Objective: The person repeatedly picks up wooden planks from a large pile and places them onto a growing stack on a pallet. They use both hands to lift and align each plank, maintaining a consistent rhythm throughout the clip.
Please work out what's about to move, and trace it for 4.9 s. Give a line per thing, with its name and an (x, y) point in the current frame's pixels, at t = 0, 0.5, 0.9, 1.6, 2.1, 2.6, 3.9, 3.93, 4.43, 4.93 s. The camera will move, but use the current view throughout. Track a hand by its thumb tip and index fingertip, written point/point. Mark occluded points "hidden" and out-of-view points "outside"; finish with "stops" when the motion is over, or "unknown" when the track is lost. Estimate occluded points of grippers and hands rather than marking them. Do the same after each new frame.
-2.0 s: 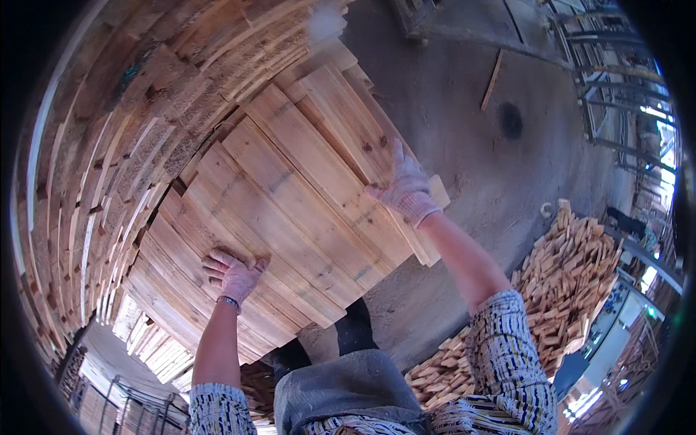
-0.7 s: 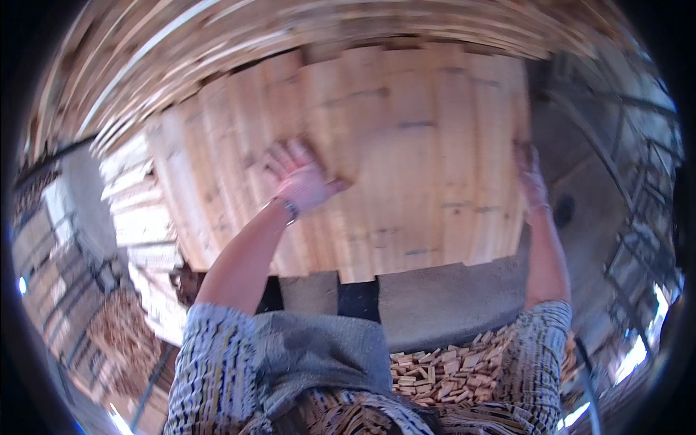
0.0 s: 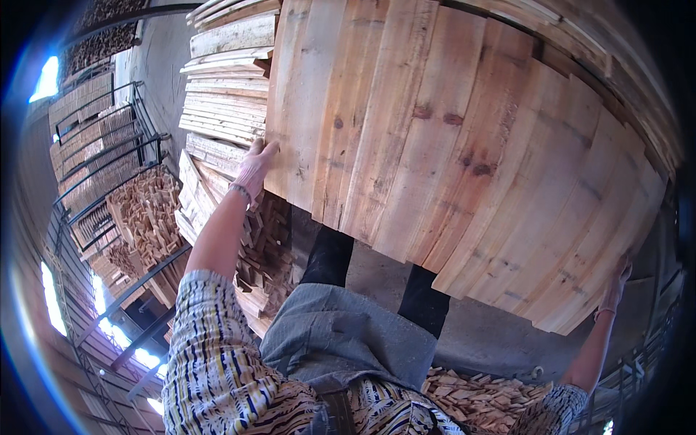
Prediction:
knotted wooden plank: (620, 245) (622, 259) stops
narrow wooden plank: hidden hidden hidden (271, 30) (267, 38) (386, 97) (578, 394) (579, 393) (565, 348) (580, 349)
pale wooden plank: hidden hidden hidden hidden hidden (328, 129) (336, 145) (336, 144) (330, 151) (348, 160)
long knotted wooden plank: hidden hidden hidden hidden hidden (290, 120) (346, 143) (346, 142) (339, 143) (350, 150)
left hand: (274, 144)/(261, 140) (302, 142)/(275, 134) (319, 146)/(292, 138) (268, 208)/(263, 188) (302, 173)/(287, 154) (266, 178)/(275, 157) (366, 169)/(313, 128) (365, 167)/(310, 127) (364, 164)/(314, 143) (373, 170)/(312, 143)
right hand: (625, 255)/(629, 255) (573, 228)/(597, 235) (280, 115)/(281, 68) (258, 62)/(258, 35) (237, 69)/(242, 41) (264, 245)/(311, 214) (582, 385)/(588, 402) (587, 384)/(589, 401) (563, 348)/(586, 347) (573, 353)/(596, 345)

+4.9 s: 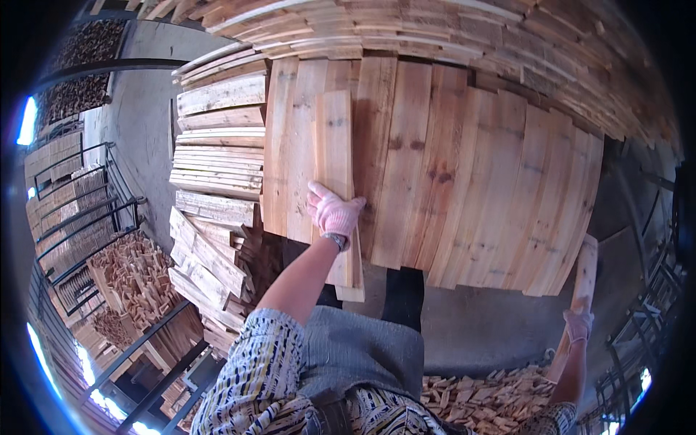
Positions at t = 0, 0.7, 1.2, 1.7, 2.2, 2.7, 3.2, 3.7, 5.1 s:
narrow wooden plank: (577, 310) (511, 237) (508, 229) (540, 195) (542, 133) (540, 119) stops
pale wooden plank: (334, 198) (347, 131) (363, 89) (380, 90) (376, 92) (377, 79) stops
long knotted wooden plank: (339, 187) (361, 127) (375, 93) (394, 82) (399, 85) (398, 154) (198, 228) (200, 227) hidden
slim wooden plank: hidden hidden hidden hidden hidden hidden (215, 95) (210, 91) (271, 243)
slim wooden plank: hidden hidden hidden hidden hidden hidden hidden (202, 89) (479, 309)
left hand: (360, 201)/(306, 184) (351, 142)/(348, 97) (376, 102)/(389, 71) (378, 98)/(391, 63) (369, 107)/(383, 65) (385, 189)/(378, 149) (215, 225)/(195, 232) (215, 228)/(196, 234) (274, 248)/(280, 235)
right hand: (570, 311)/(589, 297) (501, 268)/(528, 238) (497, 256)/(525, 224) (540, 222)/(552, 187) (536, 136)/(515, 107) (446, 254)/(461, 231) (301, 165)/(300, 146) (254, 98)/(245, 65) (498, 300)/(492, 292)

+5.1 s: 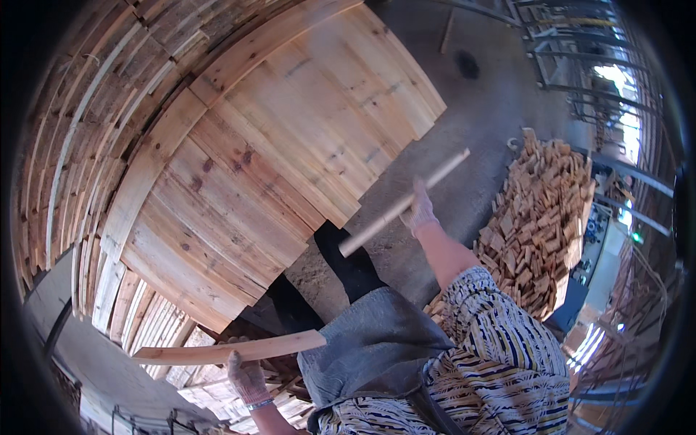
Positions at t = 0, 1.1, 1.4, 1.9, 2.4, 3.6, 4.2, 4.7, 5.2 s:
long knotted wooden plank: hidden (223, 388) (223, 388) (223, 388) (223, 388) (221, 388) (217, 407) (212, 393) (222, 373)
slim wooden plank: (234, 351) (279, 289) (274, 317) (256, 271) (262, 267) (262, 260) stops
slim wooden plank: (406, 202) (462, 159) (393, 104) (360, 111) (393, 122) stops
wide wooden plank: hidden hidden hidden hidden hidden (231, 389) (231, 400) (223, 389) (232, 372)
tan wooden plank: hidden hidden hidden hidden hidden hidden (209, 388) (215, 380) (235, 362)
reddish wooden plank: hidden hidden hidden hidden hidden hidden (208, 391) (207, 379) (231, 363)
left hand: (235, 353)/(231, 339) (277, 278)/(278, 274) (288, 296)/(283, 299) (279, 277)/(241, 254) (276, 281)/(238, 257) (229, 382)/(233, 395) (229, 409)/(240, 405) (224, 389)/(240, 390) (253, 381)/(261, 377)
right hand: (417, 173)/(408, 175) (468, 140)/(474, 133) (381, 123)/(385, 87) (366, 135)/(351, 99) (406, 139)/(381, 108) (228, 341)/(237, 322) (218, 388)/(223, 369) (216, 379)/(209, 359) (242, 377)/(248, 357)

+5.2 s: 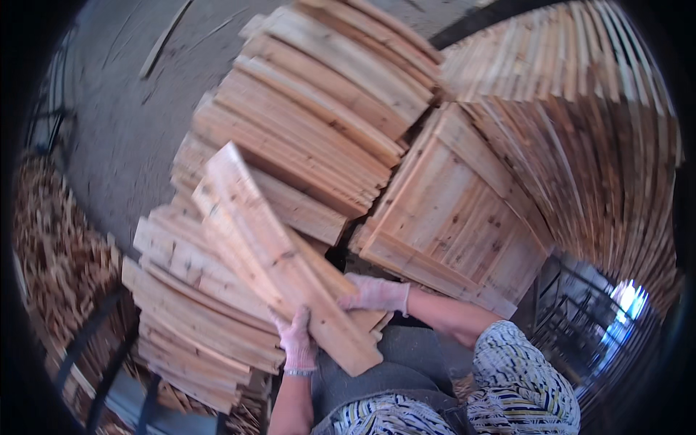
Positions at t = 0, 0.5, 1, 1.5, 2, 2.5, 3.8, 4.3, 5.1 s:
long knotted wooden plank: (285, 261) (400, 273) (506, 256) (497, 256) (468, 227) (426, 193) (445, 224) (415, 211) (420, 196)
wide wooden plank: (272, 266) (373, 264) (498, 246) (499, 239) (466, 237) (464, 217) stops
tan wooden plank: (315, 277) (401, 302) (495, 279) (492, 285) (485, 255) (457, 226) (476, 239) (456, 223) (472, 218)
reddish wooden plank: (326, 277) (416, 301) (504, 278) (508, 265) (514, 266) stops
light wooden plank: hidden hidden (492, 282) (494, 274) (497, 266) (497, 266) (497, 266) (497, 266) (494, 254)
left hand: (305, 309)/(274, 302) (385, 338)/(342, 301) (485, 297)/(472, 261) (482, 269)/(481, 236) (456, 243)/(444, 207) (417, 208)/(401, 170) (421, 224)/(409, 198) (395, 206)/(372, 187) (413, 207)/(382, 167)
right hand: (336, 304)/(336, 293) (408, 344)/(411, 318) (481, 311)/(490, 308) (493, 302)/(510, 292) (474, 265)/(496, 253) (454, 227)/(466, 216) (468, 245)/(487, 237) (433, 230)/(459, 220) (482, 257)/(508, 248)

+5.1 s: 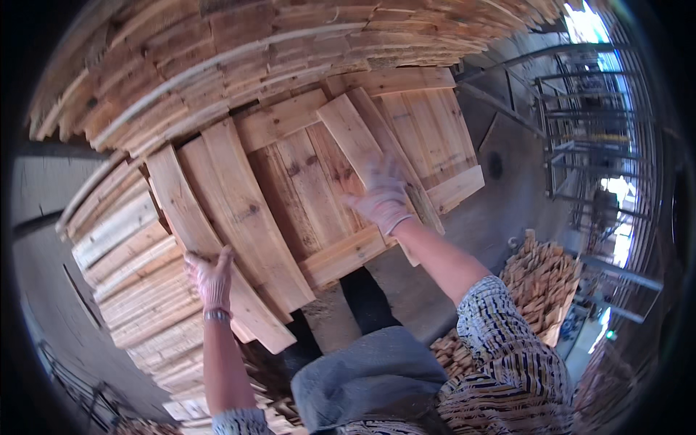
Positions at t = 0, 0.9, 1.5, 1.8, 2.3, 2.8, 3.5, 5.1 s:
reddish wooden plank: (397, 158) (337, 184) (325, 179) (328, 181) hidden hidden hidden (314, 186)
light wooden plank: (368, 174) (314, 189) (306, 190) (310, 186) hidden hidden hidden (287, 198)
bunch of reddish planks: hidden hidden (99, 181) (99, 181) (99, 181) (97, 183) (112, 261) (354, 178)
left hand: (229, 251)/(184, 255) (242, 250)/(188, 250) (250, 247)/(195, 249) (251, 244)/(199, 246) (172, 298)/(139, 297) (175, 298)/(146, 293) (177, 297)/(144, 292) (241, 254)/(186, 234)
right hand: (349, 198)/(369, 154) (322, 217)/(343, 172) (319, 202)/(333, 166) (324, 211)/(331, 172) (140, 210)/(119, 180) (114, 179)/(96, 151) (137, 288)/(136, 233) (352, 194)/(366, 170)

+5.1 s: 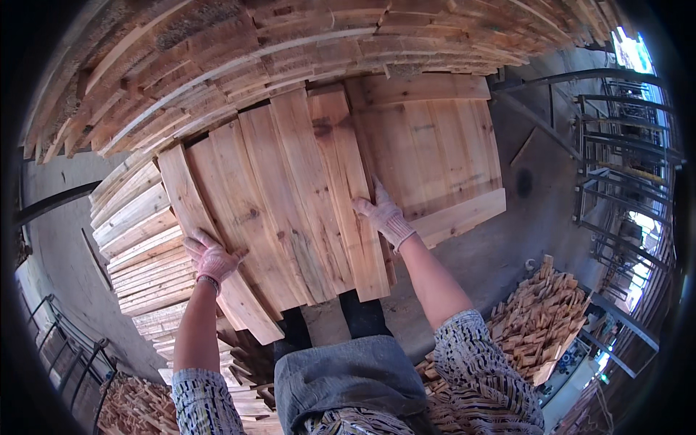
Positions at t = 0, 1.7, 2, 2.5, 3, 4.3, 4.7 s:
long knotted wooden plank: (209, 248) (211, 263) stops
bunch of reddish planks: (348, 190) (246, 229) hidden hidden hidden hidden hidden
bunch of pale planks: (129, 213) (129, 213) (129, 213) (122, 213) (118, 226) (131, 234) (137, 259)
left hand: (238, 255)/(186, 234) (215, 263)/(185, 252) (175, 303)/(147, 299) unknown
right hand: (347, 205)/(366, 178) (169, 252)/(156, 228) (138, 200)/(132, 168) (134, 210)/(129, 177) (137, 227)/(120, 199) (148, 249)/(130, 210) (133, 285)/(139, 239)

